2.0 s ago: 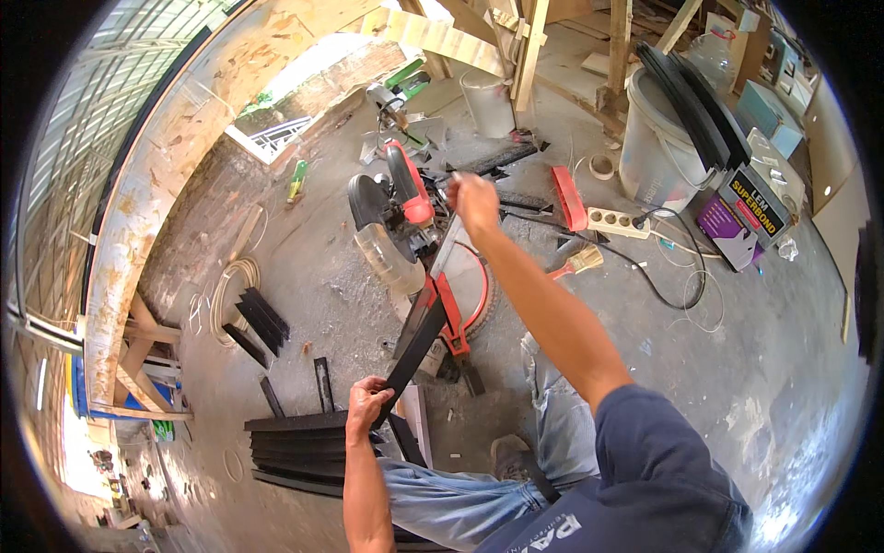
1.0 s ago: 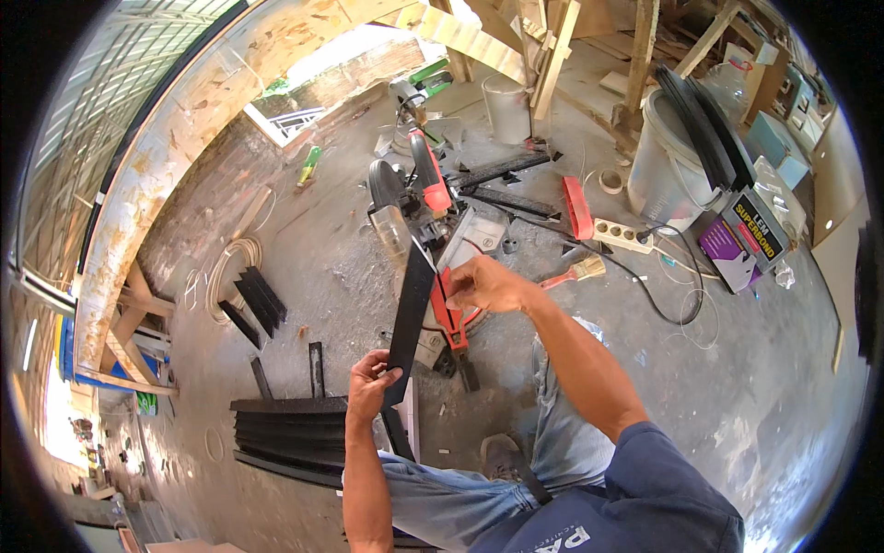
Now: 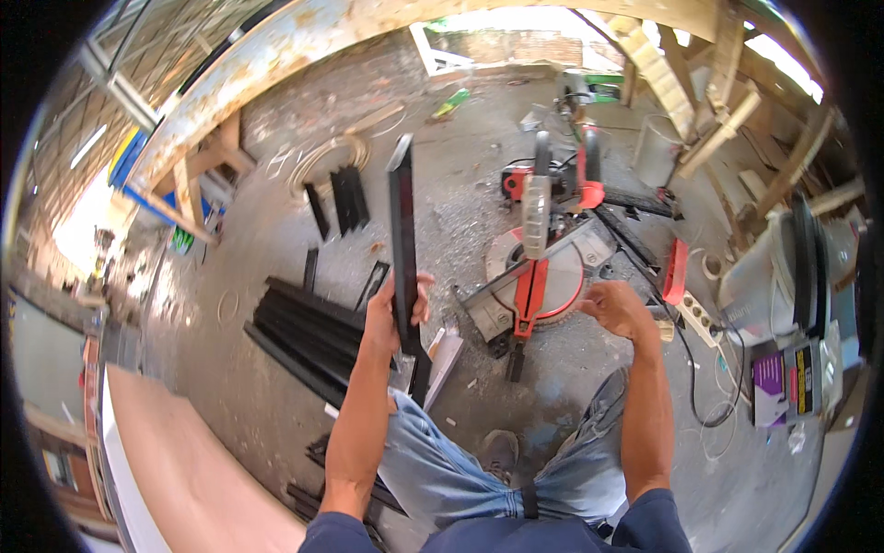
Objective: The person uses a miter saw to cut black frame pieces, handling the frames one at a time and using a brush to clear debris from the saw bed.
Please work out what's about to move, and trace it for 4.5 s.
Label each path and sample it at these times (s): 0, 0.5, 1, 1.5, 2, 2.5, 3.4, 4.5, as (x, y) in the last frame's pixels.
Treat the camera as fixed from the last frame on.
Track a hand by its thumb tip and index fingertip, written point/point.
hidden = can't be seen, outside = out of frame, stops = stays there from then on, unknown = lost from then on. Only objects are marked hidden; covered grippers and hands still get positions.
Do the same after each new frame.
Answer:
black frame piece: (403, 246) (319, 375) (364, 478) (370, 483) (370, 483) (370, 483) hidden hidden
black frame piece: hidden (306, 515) (306, 515) (322, 521) (319, 521) (255, 459) (507, 323) (530, 286)
left hand: (391, 271)/(427, 278) (325, 392)/(321, 388) (374, 480)/(370, 489) (355, 523)/(352, 540) (344, 537)/(342, 544) (296, 482)/(287, 482) (457, 345)/(459, 334) (458, 319)/(451, 323)
right hand: (581, 308)/(592, 308) (621, 305)/(627, 305) (607, 299)/(614, 304) (625, 304)/(630, 311) (596, 304)/(603, 304) (583, 290)/(586, 290) (507, 328)/(516, 335) (517, 292)/(513, 299)

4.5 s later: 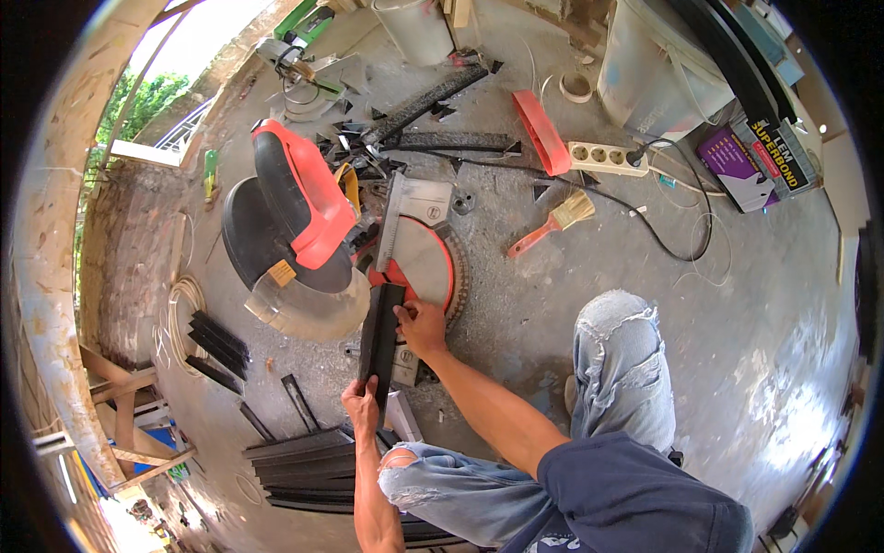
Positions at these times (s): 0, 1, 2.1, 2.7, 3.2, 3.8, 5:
black frame piece: (380, 351) (382, 337) (385, 333) (380, 326) (381, 319) (378, 318) (362, 329)
left hand: (374, 377)/(374, 382) (373, 376)/(373, 385) (383, 337)/(361, 334) (390, 335)/(367, 325) (390, 335)/(367, 324) (389, 332)/(373, 324) (394, 333)/(380, 323)

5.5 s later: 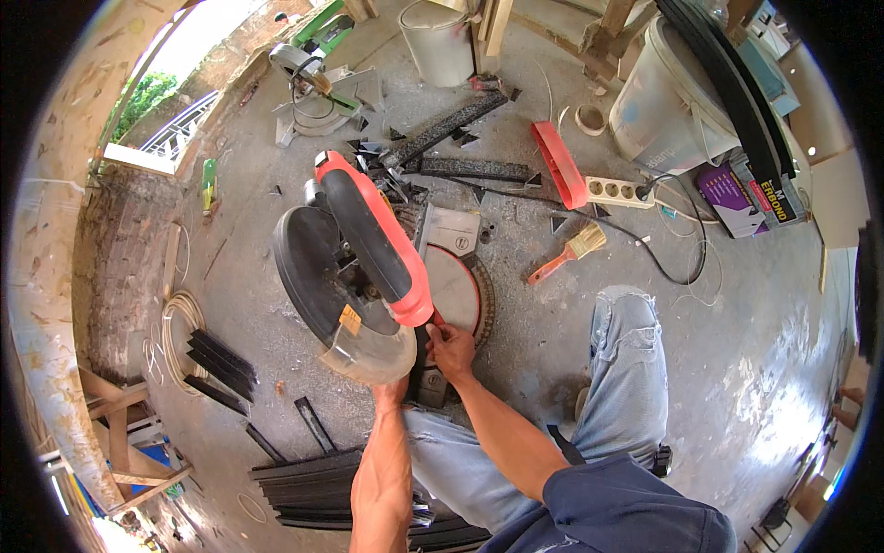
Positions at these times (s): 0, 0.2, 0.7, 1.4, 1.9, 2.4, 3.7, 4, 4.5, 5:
red and black miter saw: (362, 286) (362, 286) (362, 286) (362, 286) (362, 286) (362, 286) (374, 306) (383, 300) (395, 298) (397, 300)
left hand: (411, 355)/(395, 344) (412, 353)/(398, 344) (411, 350)/(399, 347) (414, 352)/(395, 356) (420, 354)/(403, 356) (421, 356)/(399, 362) (429, 360)/(406, 364) (429, 364)/(405, 367) (419, 377)/(404, 371) (430, 372)/(404, 372)
right hand: (429, 326)/(430, 335) (430, 319)/(438, 318) (433, 312)/(436, 307) (430, 309)/(433, 307) (434, 308)/(440, 303) (431, 107)/(426, 134) (463, 332)/(477, 292) (473, 347)/(494, 300) (501, 356)/(508, 315) (507, 367)/(512, 318)

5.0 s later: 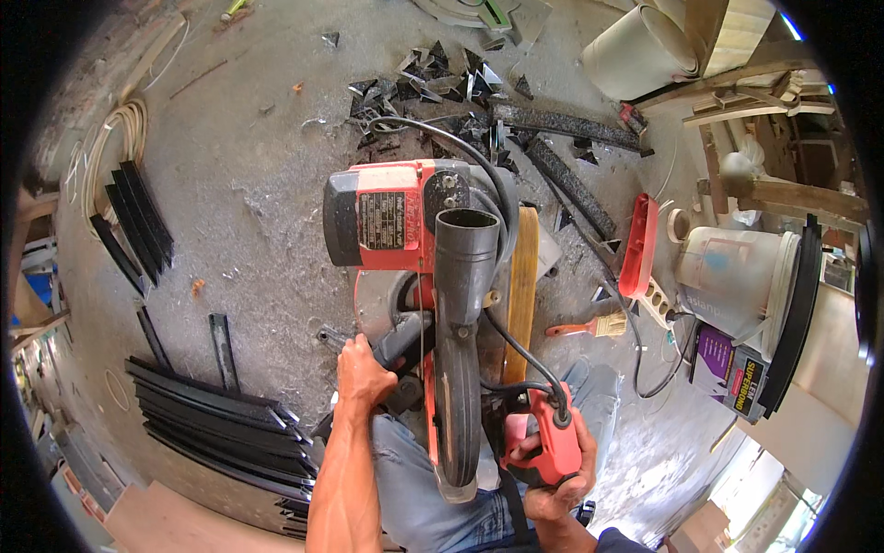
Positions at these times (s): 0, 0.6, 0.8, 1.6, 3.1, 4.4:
left hand: (397, 363)/(364, 346) (398, 358)/(366, 343) (399, 358)/(367, 344) (391, 349)/(365, 337) (394, 332)/(359, 324) (393, 332)/(358, 322)
right hand: (584, 487)/(573, 410) (578, 479)/(581, 404) (580, 478)/(582, 413) (588, 446)/(540, 422) (573, 416)/(524, 409) (564, 421)/(519, 410)

